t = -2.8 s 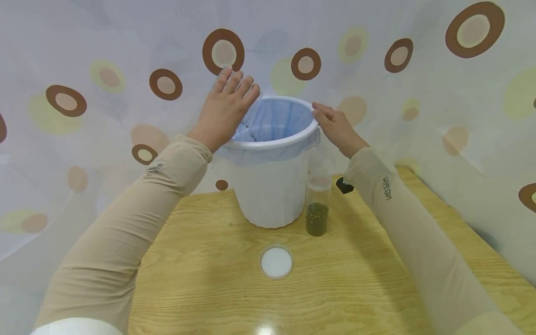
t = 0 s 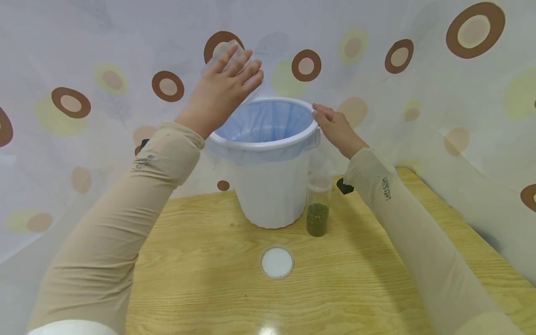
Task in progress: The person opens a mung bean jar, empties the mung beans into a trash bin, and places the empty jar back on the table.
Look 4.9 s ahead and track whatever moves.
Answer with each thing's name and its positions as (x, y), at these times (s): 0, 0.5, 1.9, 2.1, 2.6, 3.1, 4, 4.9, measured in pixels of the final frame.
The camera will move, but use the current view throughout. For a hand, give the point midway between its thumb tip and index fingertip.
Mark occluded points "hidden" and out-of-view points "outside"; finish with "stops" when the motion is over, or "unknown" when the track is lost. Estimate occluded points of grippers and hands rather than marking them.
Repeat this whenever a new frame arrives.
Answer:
short wide clear jar: (229, 71) (238, 97) (219, 98) (215, 97) (203, 103) (194, 110) (172, 131) (188, 202)
left hand: (251, 88) (256, 105) (228, 101) (224, 101) (216, 107) (207, 112) (187, 137) (199, 198)

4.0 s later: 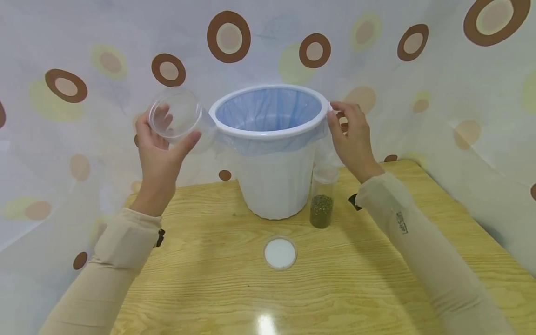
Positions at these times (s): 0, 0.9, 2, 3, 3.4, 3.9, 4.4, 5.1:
short wide clear jar: (175, 117) (191, 192) hidden (208, 225) stops
left hand: (190, 124) (202, 188) unknown
right hand: (333, 111) (335, 113) (333, 116) (344, 129) (352, 141) (352, 164) (355, 179) (353, 185)

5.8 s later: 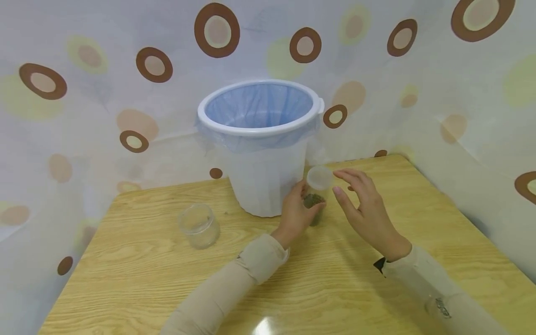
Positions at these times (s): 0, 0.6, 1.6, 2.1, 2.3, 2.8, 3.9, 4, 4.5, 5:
tall clear jar of mung beans: (316, 197) (308, 201) (268, 218) (264, 226) (265, 230) (266, 234) (265, 240) stops
translucent screw lid of tall jar: (320, 178) (311, 173) (291, 194) (293, 206) (293, 209) (296, 214) (296, 225) (297, 224) (299, 227) (297, 232)
left hand: (322, 191) (316, 195) (284, 209) (280, 218) (282, 222) (284, 227) (284, 235) stops
right hand: (338, 181) (327, 170) (296, 188) (293, 206) (293, 207) (294, 212) (297, 210) (296, 214) (293, 224) (294, 232)

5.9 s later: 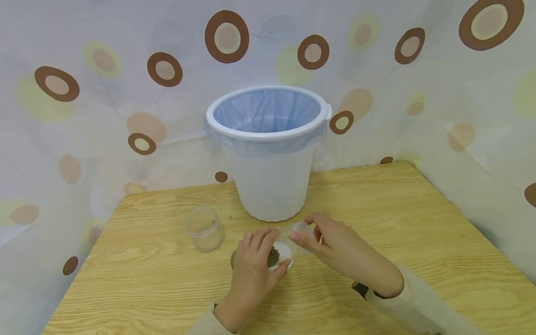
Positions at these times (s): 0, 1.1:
right hand: (302, 228) (307, 241)

